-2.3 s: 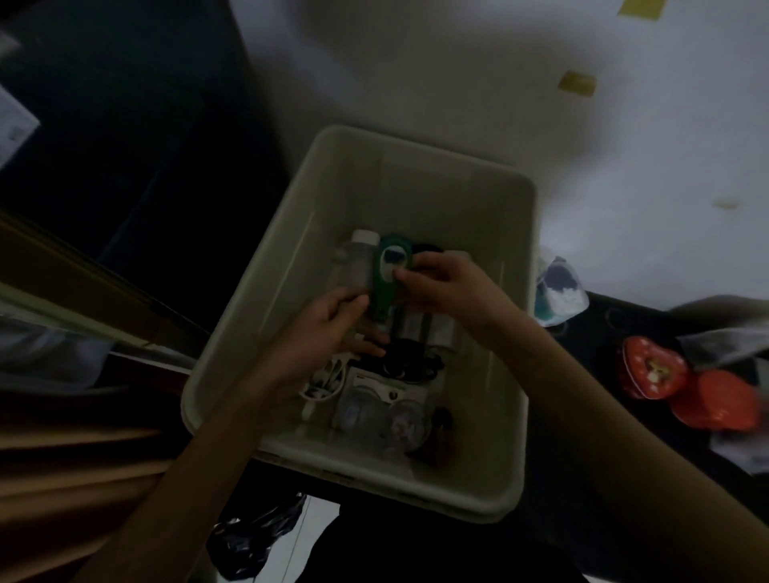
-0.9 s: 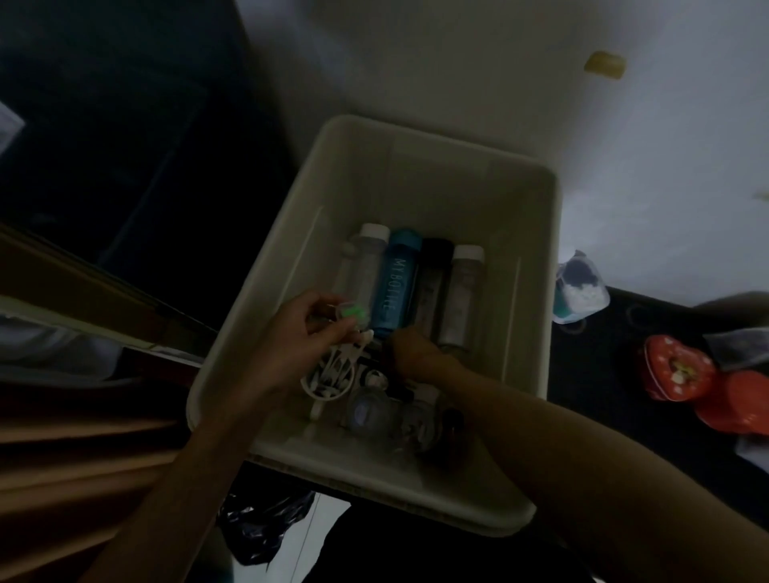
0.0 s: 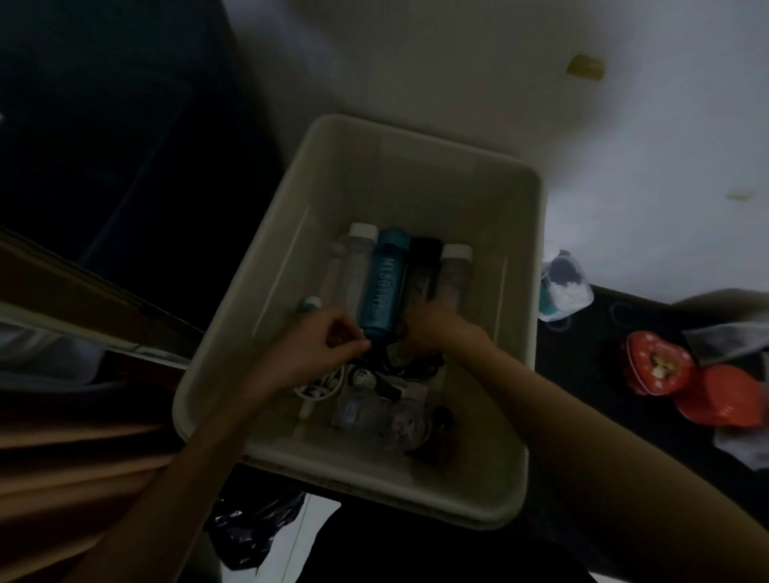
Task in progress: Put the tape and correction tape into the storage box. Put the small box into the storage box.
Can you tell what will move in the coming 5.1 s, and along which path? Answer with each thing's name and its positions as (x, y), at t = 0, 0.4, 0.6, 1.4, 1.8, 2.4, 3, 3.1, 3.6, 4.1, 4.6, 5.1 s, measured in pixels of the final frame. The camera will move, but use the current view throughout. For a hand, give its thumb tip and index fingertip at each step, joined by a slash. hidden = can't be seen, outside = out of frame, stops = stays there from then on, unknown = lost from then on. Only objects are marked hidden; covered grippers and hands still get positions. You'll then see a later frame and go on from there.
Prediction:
red heart-shaped tin: (657, 363) (657, 363) (657, 363) (657, 363) (657, 363) (657, 363) (667, 366) (659, 368) (653, 372) (665, 242) (377, 238) (373, 232)
round red container: (721, 397) (721, 397) (721, 397) (721, 397) (721, 397) (721, 397) (704, 385) (697, 383) (696, 380) (719, 240) (479, 221) (434, 229)
left hand: (367, 343)/(362, 336) (351, 349)/(343, 346) (351, 344)/(341, 341) (357, 360)/(347, 355) (432, 348)/(427, 343) (718, 444)/(718, 431) (674, 418)/(688, 346) (663, 412)/(676, 346) (666, 426)/(657, 342) (694, 330)/(670, 182) (388, 279)/(363, 203) (375, 254)/(369, 200)
right hand: (396, 352)/(411, 339) (374, 361)/(384, 355) (371, 363)/(384, 358) (368, 359)/(384, 353) (473, 323)/(473, 317) outside (725, 421)/(766, 364) (716, 423)/(755, 365) (715, 420)/(754, 360) outside (483, 268)/(518, 152) (422, 260)/(449, 176)

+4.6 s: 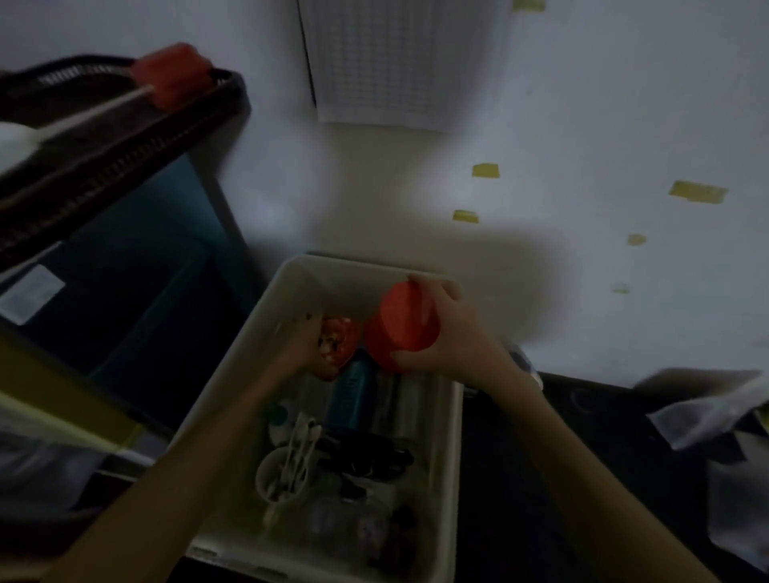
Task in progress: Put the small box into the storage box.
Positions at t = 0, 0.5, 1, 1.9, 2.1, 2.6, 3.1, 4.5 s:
red heart-shaped tin: (334, 344) (338, 339) (318, 330) (335, 347) stops
round red container: (402, 325) (381, 333) (353, 324) (320, 317) stops
small clear box with white contents: (524, 367) (524, 367) (524, 367) (524, 367) (524, 367) (511, 376) (556, 368) (324, 372)
left hand: (340, 377)/(324, 316) (339, 357)/(334, 313) (316, 333)/(317, 323) (320, 330)/(314, 304) (376, 317)/(372, 303) (503, 369)/(502, 367) (508, 374)/(503, 333) (299, 372)/(298, 345)
right hand: (390, 359)/(412, 275) (362, 358)/(383, 292) (334, 348)/(365, 300) (395, 296)/(401, 277) (502, 321)/(514, 309) (498, 390)/(534, 375) (556, 379)/(582, 354) (319, 377)/(334, 352)

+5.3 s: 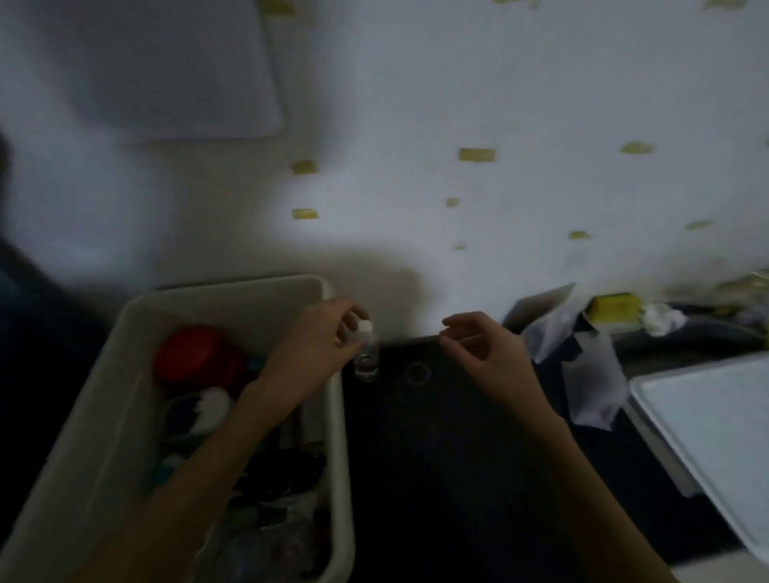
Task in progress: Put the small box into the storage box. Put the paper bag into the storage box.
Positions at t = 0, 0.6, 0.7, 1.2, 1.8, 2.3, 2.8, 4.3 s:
white paper bag: (550, 327) (557, 320) (555, 321) (545, 325) (442, 279) (177, 335) (223, 359) (205, 417)
white paper bag: (595, 381) (595, 381) (594, 385) (583, 375) (513, 270) (235, 317) (240, 358) (189, 433)
left hand: (365, 341)/(366, 322) (567, 320)/(557, 307) (570, 315)/(557, 302) (560, 316)/(554, 322) (449, 238)/(432, 251) (184, 294)/(158, 314) (241, 340)/(225, 356) (343, 323)/(337, 320)
right hand: (444, 343)/(446, 326) (621, 356)/(634, 350) (607, 363)/(633, 353) (609, 365)/(609, 365) (537, 248)/(526, 256) (275, 279)/(282, 286) (278, 334)/(287, 345) (365, 345)/(357, 328)

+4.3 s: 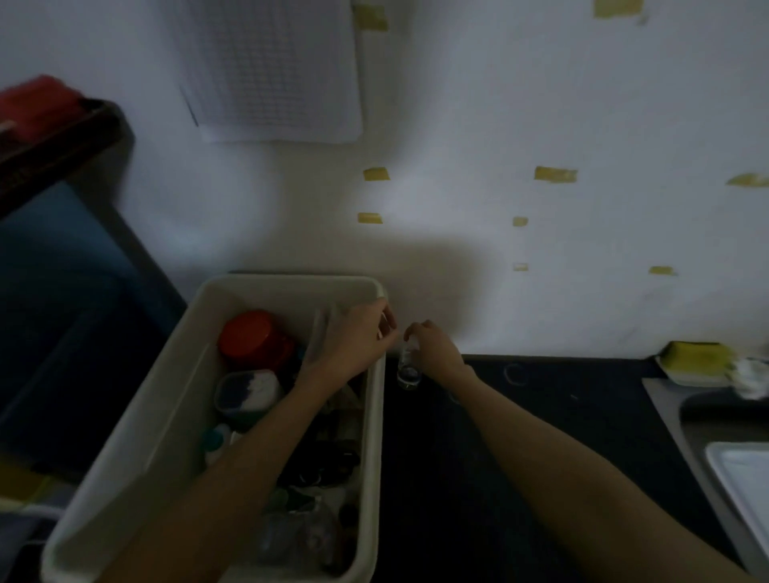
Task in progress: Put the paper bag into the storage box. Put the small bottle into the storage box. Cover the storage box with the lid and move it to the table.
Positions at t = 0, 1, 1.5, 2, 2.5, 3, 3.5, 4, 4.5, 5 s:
small clear bottle with white cap: (410, 362) (356, 304) (305, 419) (335, 449) (338, 457) (334, 461) (342, 461) (342, 461) hidden hidden
white ribbed plastic lid: (744, 487) (744, 487) (744, 487) (744, 487) (744, 487) (744, 487) (744, 487) (744, 487) (744, 487) outside
left hand: (396, 330)/(391, 326) (378, 344)/(368, 292) (315, 445)/(311, 399) (331, 460)/(333, 438) (327, 462)/(331, 438) (312, 458)/(313, 436) (313, 427)/(309, 410) (514, 487)/(515, 481) outside outside
right hand: (412, 354)/(407, 336) (355, 260)/(354, 239) (283, 407)/(289, 380) (325, 433)/(333, 422) (333, 433)/(335, 424) (337, 439)/(338, 426) (342, 410)/(345, 400) (580, 498)/(582, 481) outside outside

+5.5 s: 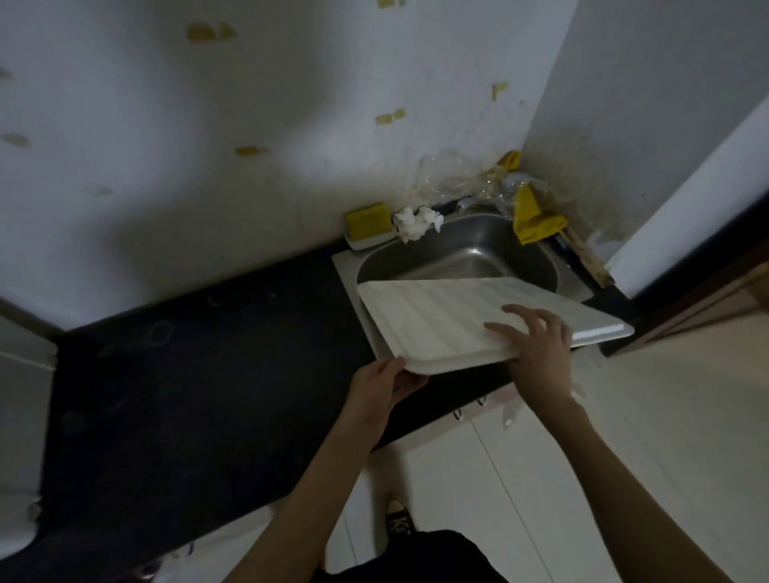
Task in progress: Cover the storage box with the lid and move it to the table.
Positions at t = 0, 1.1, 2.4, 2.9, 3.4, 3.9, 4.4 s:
white ribbed plastic lid: (487, 321) outside outside outside outside outside outside
large white plastic storage box: (24, 433) (24, 433) (24, 433) (24, 433) (59, 421) (66, 419) (101, 419)
left hand: (405, 361)/(418, 361) outside outside outside outside outside outside
right hand: (508, 357)/(492, 326) (25, 251)/(27, 248) outside outside outside outside outside

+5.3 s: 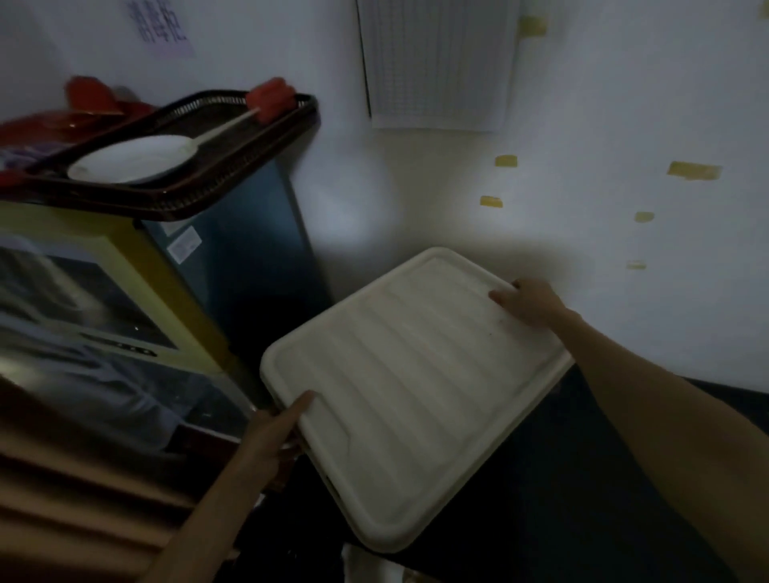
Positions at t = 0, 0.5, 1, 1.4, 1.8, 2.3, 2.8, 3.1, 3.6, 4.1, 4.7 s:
white ribbed plastic lid: (415, 381) (415, 398) (325, 533) outside outside hidden hidden hidden hidden hidden hidden
large white plastic storage box: (415, 408) (418, 425) (339, 571) outside outside hidden hidden hidden hidden hidden hidden
left hand: (314, 395)/(305, 402) (297, 410)/(295, 413) outside outside unknown
right hand: (493, 291)/(511, 297) (505, 306)/(524, 328) (452, 387)/(494, 420) outside outside outside unknown

